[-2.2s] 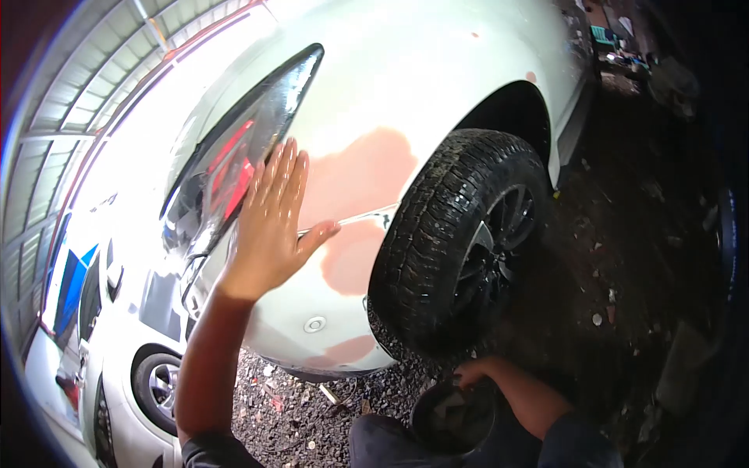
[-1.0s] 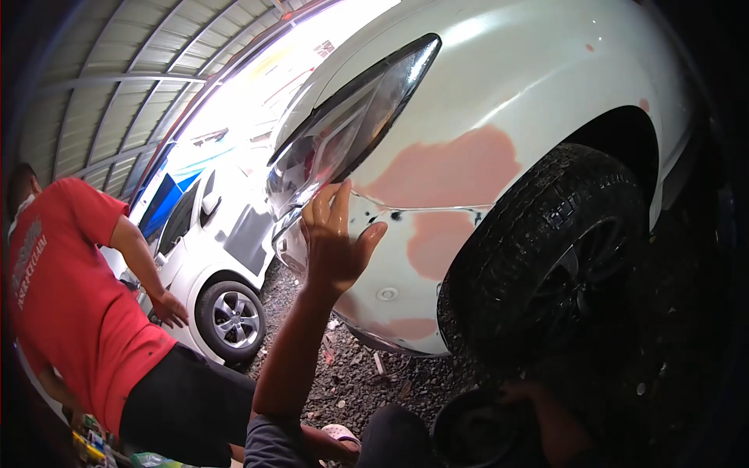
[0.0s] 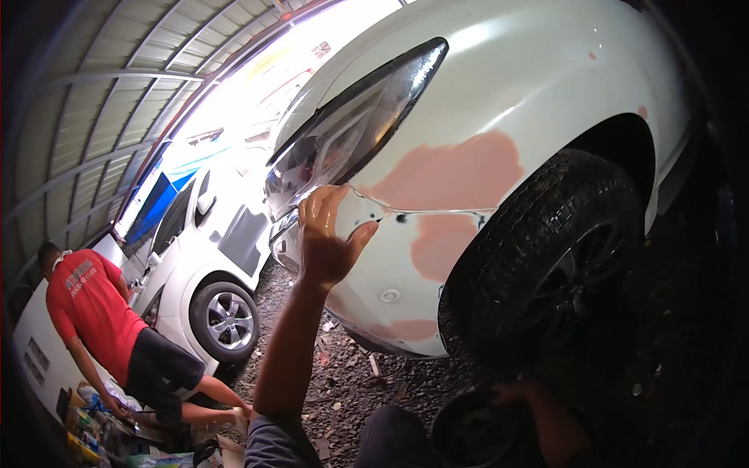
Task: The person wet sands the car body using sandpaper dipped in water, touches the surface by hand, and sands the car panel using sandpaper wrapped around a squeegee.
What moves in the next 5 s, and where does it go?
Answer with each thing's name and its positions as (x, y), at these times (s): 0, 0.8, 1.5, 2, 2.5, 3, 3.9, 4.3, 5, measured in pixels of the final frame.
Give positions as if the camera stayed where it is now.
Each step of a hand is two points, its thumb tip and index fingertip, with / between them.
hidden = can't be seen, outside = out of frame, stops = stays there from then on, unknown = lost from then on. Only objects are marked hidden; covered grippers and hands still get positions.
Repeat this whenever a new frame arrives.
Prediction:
black sandpaper with yellow backing: hidden (346, 193) (341, 206) (339, 225) (471, 351) (487, 342) (487, 341) (450, 324) (380, 204)
left hand: (370, 227)/(351, 191) (334, 220)/(328, 191) (327, 220)/(319, 195) (318, 243)/(316, 246) (461, 374)/(459, 354) (486, 364)/(479, 335) (465, 351)/(466, 341) (433, 321)/(430, 319) (309, 196)/(301, 187)
right hand: (489, 407)/(486, 394) (353, 195)/(355, 183) (328, 193)/(332, 185) (347, 252)/(361, 236) (483, 351)/(488, 346) (494, 335)/(500, 334) (480, 349)/(482, 338) (439, 330)/(444, 319) (344, 184)/(356, 175)

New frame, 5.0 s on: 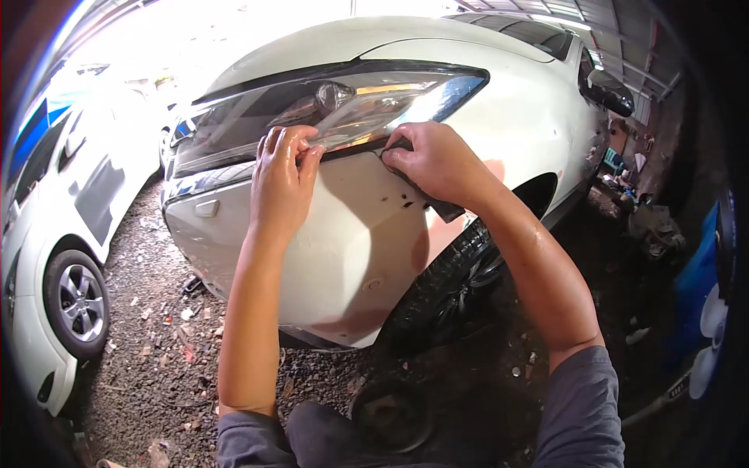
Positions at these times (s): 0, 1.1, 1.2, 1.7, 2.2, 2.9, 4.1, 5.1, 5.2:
black sandpaper with yellow backing: (424, 190) (388, 151) (390, 154) (386, 150) (383, 150) hidden hidden hidden hidden
left hand: (318, 151)/(312, 135) (314, 152)/(311, 135) (314, 152)/(311, 137) (312, 152)/(311, 137) (312, 153)/(311, 136) (345, 188)/(349, 162) (400, 223)/(419, 204) (409, 224)/(423, 184) (408, 224)/(420, 179)
right hand: (390, 155)/(393, 149) (378, 154)/(386, 147) (384, 159)/(392, 152) (380, 157)/(387, 149) (377, 153)/(386, 151) (427, 373)/(431, 364) (369, 417)/(366, 416) (375, 411)/(374, 414) (377, 414)/(375, 416)

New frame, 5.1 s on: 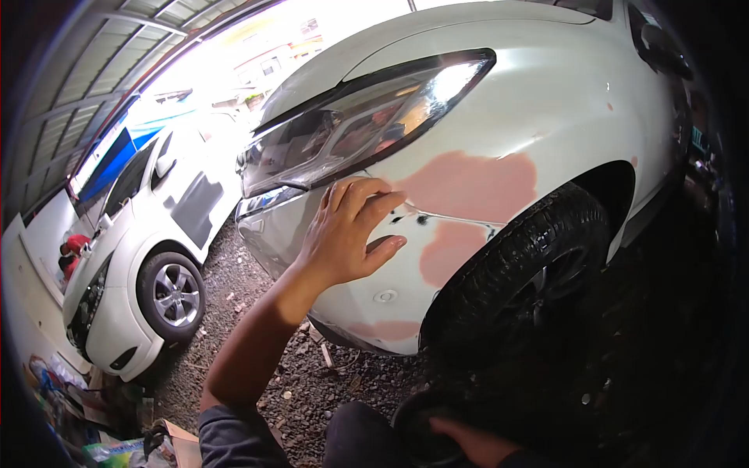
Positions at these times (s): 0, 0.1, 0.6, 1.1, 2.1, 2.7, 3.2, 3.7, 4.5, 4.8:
black sandpaper with yellow backing: hidden hidden hidden (447, 427) (452, 424) (281, 416) (120, 347) (102, 338) (131, 330) (135, 319)
left hand: (397, 239)/(403, 197) (396, 239)/(398, 192) (393, 232)/(385, 184) (432, 386)/(436, 377) (436, 440)/(441, 423) (229, 405)/(233, 385) (117, 348)/(120, 352) (101, 334)/(103, 336) (131, 328)/(133, 330) (137, 314)/(139, 319)
right hand: (425, 419)/(423, 421) (426, 422)/(425, 424) (425, 428)/(429, 418) (445, 412)/(446, 410) (468, 414)/(475, 405) (292, 412)/(286, 411) (134, 270)/(144, 273) (185, 282)/(193, 278) (185, 225)/(186, 229) (197, 255)/(198, 263)

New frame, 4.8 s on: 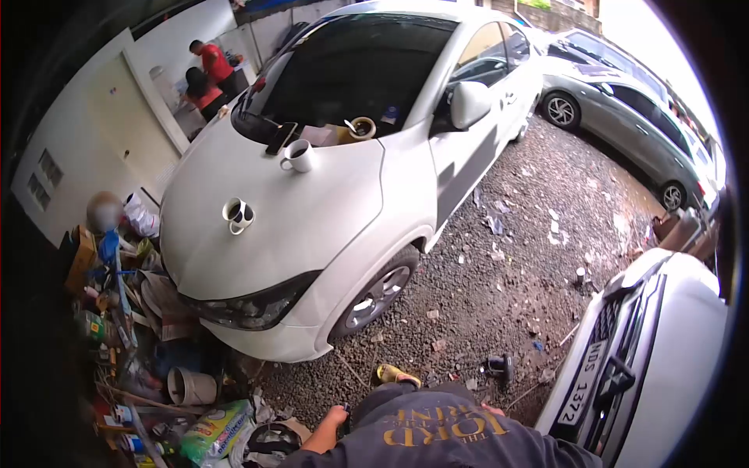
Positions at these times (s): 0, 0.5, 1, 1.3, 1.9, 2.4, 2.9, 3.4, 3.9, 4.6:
black sandpaper with yellow backing: (344, 417) (340, 394) hidden hidden hidden hidden (331, 455) outside outside outside
flat pinkish-grey squeegee: (318, 136) (318, 136) (318, 136) (318, 136) (312, 138) (314, 79) (295, 354) outside outside outside
left hand: (350, 413)/(348, 412) (344, 395)/(344, 396) (356, 404)/(356, 407) (363, 391)/(363, 394) (369, 385)/(368, 390) (360, 410)/(361, 412) (332, 466)/(320, 464) outside outside outside
right hand: (479, 402)/(474, 411) (453, 337)/(445, 348) (451, 266)/(453, 269) (355, 105)/(359, 102) (318, 143)/(312, 135) (317, 75)/(308, 75) (293, 348)/(275, 353) outside outside outside

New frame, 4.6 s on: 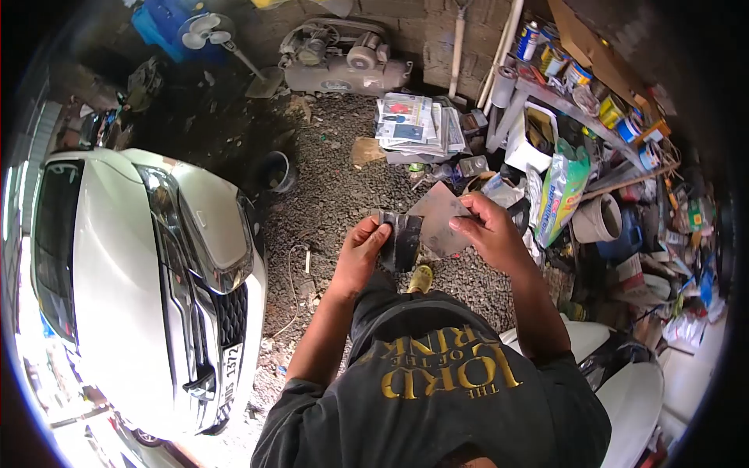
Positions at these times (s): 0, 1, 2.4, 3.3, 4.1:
black sandpaper with yellow backing: (400, 242) (271, 111) (209, 88) (183, 98) (192, 79)
flat pinkish-grey squeegee: (442, 220) (298, 100) (207, 85) (202, 67) (192, 65)
left hand: (385, 225)/(396, 226) (263, 106)/(272, 106) (225, 83)/(201, 94) (185, 95)/(179, 105) (194, 80)/(189, 83)
right hand: (451, 223)/(454, 211) (287, 103)/(291, 99) (208, 80)/(215, 81) (196, 62)/(195, 64) (194, 61)/(189, 60)

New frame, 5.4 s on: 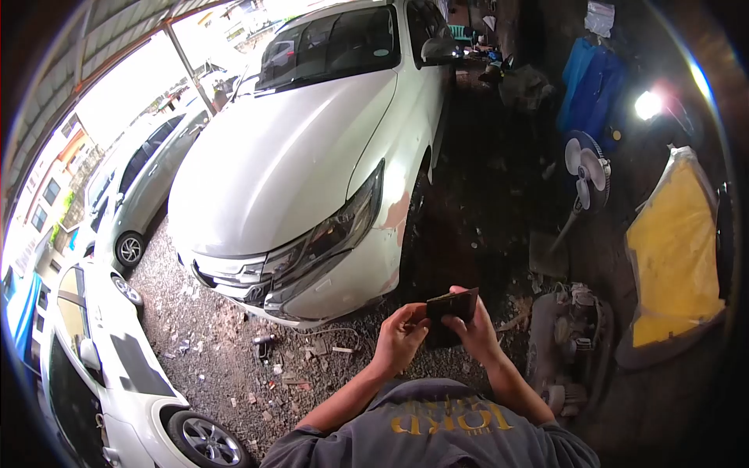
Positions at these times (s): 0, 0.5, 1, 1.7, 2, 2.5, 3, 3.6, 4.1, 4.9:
black sandpaper with yellow backing: (448, 316) (455, 315) (464, 308) (453, 324) (455, 320) (460, 323) (469, 317) (470, 310) (454, 323) (465, 305)
flat pinkish-grey squeegee: (472, 300) (481, 300) (487, 299) (482, 313) (483, 311) (483, 315) (490, 315) (494, 308) (478, 319) (485, 300)
left hand: (425, 327)/(427, 310) (432, 322)/(433, 311) (435, 342)/(433, 330) (433, 352)/(431, 340) (433, 350)/(433, 332) (443, 314)/(444, 312) (446, 312)/(456, 303) (455, 318)/(455, 312) (436, 333)/(439, 321) (444, 323)/(441, 327)
right hand: (444, 318)/(453, 294) (453, 316)/(452, 304) (464, 313)/(462, 301) (456, 332)/(454, 305) (459, 326)/(457, 311) (458, 331)/(456, 316) (466, 320)/(462, 314) (471, 312)/(467, 310) (452, 325)/(447, 322) (464, 302)/(460, 303)

